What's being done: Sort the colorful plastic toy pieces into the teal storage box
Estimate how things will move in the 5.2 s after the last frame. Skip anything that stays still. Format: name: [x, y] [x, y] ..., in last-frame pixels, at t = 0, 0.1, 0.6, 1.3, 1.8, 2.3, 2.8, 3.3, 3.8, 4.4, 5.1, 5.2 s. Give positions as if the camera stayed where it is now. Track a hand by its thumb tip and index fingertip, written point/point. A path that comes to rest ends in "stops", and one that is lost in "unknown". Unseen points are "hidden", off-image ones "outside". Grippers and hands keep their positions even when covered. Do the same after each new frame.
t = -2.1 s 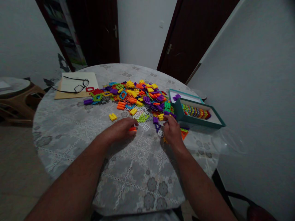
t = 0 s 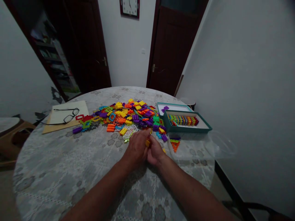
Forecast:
orange ridged block: [147, 143] [148, 143] [140, 143] [139, 138] [164, 102] hidden hidden hidden hidden hidden hidden hidden
yellow ridged block: [162, 130] [162, 130] [162, 130] [162, 130] [162, 130] [162, 130] hidden hidden hidden [147, 133] [150, 134] [150, 134]
purple ridged block: [159, 135] [159, 135] [159, 135] [159, 135] [159, 135] [159, 135] [153, 136] [147, 137] [141, 137] [148, 138] stops
left hand: [145, 146]/[151, 131] [145, 147]/[151, 130] [143, 149]/[144, 131] [124, 134]/[124, 127] [125, 135]/[125, 133] [124, 133]/[124, 130] [123, 130]/[125, 129] [125, 130]/[127, 132] [126, 130]/[127, 132] [131, 138]/[135, 133] [136, 146]/[139, 143] [136, 145]/[138, 142]
right hand: [146, 131]/[140, 137] [145, 133]/[141, 136] [138, 144]/[137, 139] [140, 140]/[144, 139] [165, 104]/[167, 103] unknown

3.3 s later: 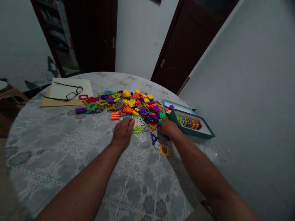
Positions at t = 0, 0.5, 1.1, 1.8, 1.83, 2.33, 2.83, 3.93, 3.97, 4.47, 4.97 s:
yellow ridged block: hidden hidden [155, 127] [159, 129] [159, 130] hidden hidden [178, 103] [177, 103] hidden hidden
purple ridged block: [153, 131] [147, 131] [156, 133] [157, 133] [157, 133] hidden hidden [175, 103] [174, 104] hidden hidden
purple ridged block: [169, 137] [169, 137] [169, 137] [169, 137] [169, 137] [169, 137] [169, 137] [169, 137] [169, 137] [169, 137] [174, 120]
left hand: [134, 121]/[134, 122] [135, 121]/[135, 123] [138, 129]/[143, 125] [142, 138]/[145, 136] [142, 137]/[144, 135] [146, 134]/[148, 122] [147, 136]/[152, 123] [139, 128]/[143, 123] [140, 128]/[143, 123] [141, 129]/[144, 127] [127, 119]/[129, 117]
right hand: [159, 129]/[162, 122] [150, 135]/[150, 130] [156, 124]/[154, 127] [158, 124]/[158, 126] [158, 125]/[158, 126] [147, 129]/[147, 129] [148, 131]/[149, 131] [174, 96]/[177, 97] [174, 96]/[178, 97] [169, 113]/[170, 110] [166, 143]/[162, 141]

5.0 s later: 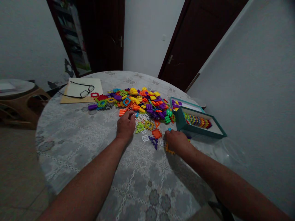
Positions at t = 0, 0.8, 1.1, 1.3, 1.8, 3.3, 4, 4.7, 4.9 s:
purple ridged block: [179, 119] [187, 96] hidden hidden hidden hidden hidden hidden hidden
yellow square frame piece: [148, 125] [148, 125] [148, 125] [148, 125] [148, 125] [148, 125] [154, 125] [160, 125] [159, 126]
left hand: [133, 116]/[135, 114] [117, 114]/[118, 107] [125, 114]/[128, 110] [139, 121]/[138, 114] [143, 123]/[141, 123] [140, 119]/[139, 122] [137, 162]/[137, 150] [132, 145]/[139, 138] [140, 150]/[144, 147]
right hand: [171, 140]/[168, 138] [186, 96]/[186, 94] [161, 122]/[160, 118] [155, 134]/[160, 128] [154, 129]/[157, 126] [151, 143]/[148, 140] [152, 138]/[153, 138] [161, 130]/[160, 124] [160, 130]/[160, 124]

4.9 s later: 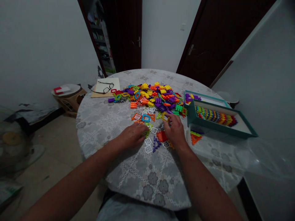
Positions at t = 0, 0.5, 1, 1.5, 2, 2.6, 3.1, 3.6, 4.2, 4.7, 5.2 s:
yellow square frame piece: [165, 117] [160, 118] [159, 119] [160, 117] [161, 116] [152, 122] [137, 111] [138, 112] [151, 129] [152, 130] [151, 126]
blue square frame piece: [146, 118] [146, 118] [146, 118] [146, 118] [149, 121] [150, 117] [136, 108] [138, 109] [153, 126] [154, 127] [152, 123]
red-orange square tile: [162, 137] [162, 137] [162, 137] [162, 137] [162, 137] [162, 137] [162, 137] [162, 137] [160, 137] [161, 134] [160, 123]
left hand: [144, 137]/[149, 135] [138, 122]/[138, 115] [136, 121]/[135, 121] [132, 119]/[133, 116] [146, 125]/[147, 122] [152, 120]/[151, 126] [137, 111]/[137, 107] [139, 113]/[138, 111] [148, 128]/[150, 128] [149, 129]/[150, 130] [149, 126]/[150, 127]
right hand: [165, 121]/[165, 115] [162, 123]/[162, 117] [161, 124]/[160, 118] [163, 122]/[164, 115] [163, 122]/[164, 114] [155, 128]/[153, 118] [155, 129]/[152, 123] [161, 130]/[160, 129] [165, 135]/[165, 135] [166, 131]/[167, 131] [163, 124]/[161, 122]

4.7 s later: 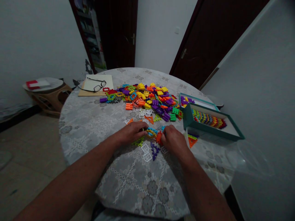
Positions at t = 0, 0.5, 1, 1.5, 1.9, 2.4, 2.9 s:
yellow square frame piece: [151, 134] [150, 130] [149, 130] [148, 129] [149, 127] [157, 125] hidden
blue square frame piece: [153, 131] [151, 127] [149, 128] [149, 128] [150, 126] [158, 124] hidden
red-orange square tile: [159, 138] [160, 127] [154, 130] [152, 129] [154, 126] hidden hidden
left hand: [147, 133]/[148, 134] [148, 130]/[148, 131] [143, 130]/[146, 128] [145, 129]/[148, 126] [148, 128]/[150, 125] [148, 126]/[149, 121] [145, 124]/[147, 122]
right hand: [164, 134]/[165, 134] [162, 127]/[160, 125] [156, 131]/[151, 128] [149, 134]/[148, 128] [151, 132]/[149, 127] [158, 127]/[157, 123] [206, 119]/[209, 118]

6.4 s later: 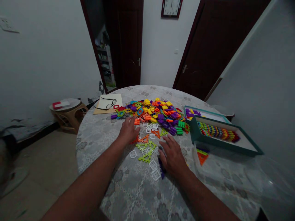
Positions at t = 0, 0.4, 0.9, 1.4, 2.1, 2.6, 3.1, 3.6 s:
orange ridged block: [137, 122] [141, 128] [147, 136] [153, 145] [159, 153] hidden hidden hidden
left hand: [138, 127]/[137, 117] [147, 115]/[141, 108] [151, 118]/[145, 114] [153, 135]/[152, 128] [149, 134]/[151, 130] [143, 128]/[145, 127] [142, 124]/[142, 125] [137, 144]/[145, 138]
right hand: [161, 150]/[159, 143] [163, 149]/[160, 143] [163, 150]/[159, 143] [163, 149]/[160, 143] [156, 156]/[156, 148] [165, 149]/[160, 145] [166, 148]/[162, 144] [168, 150]/[162, 145]

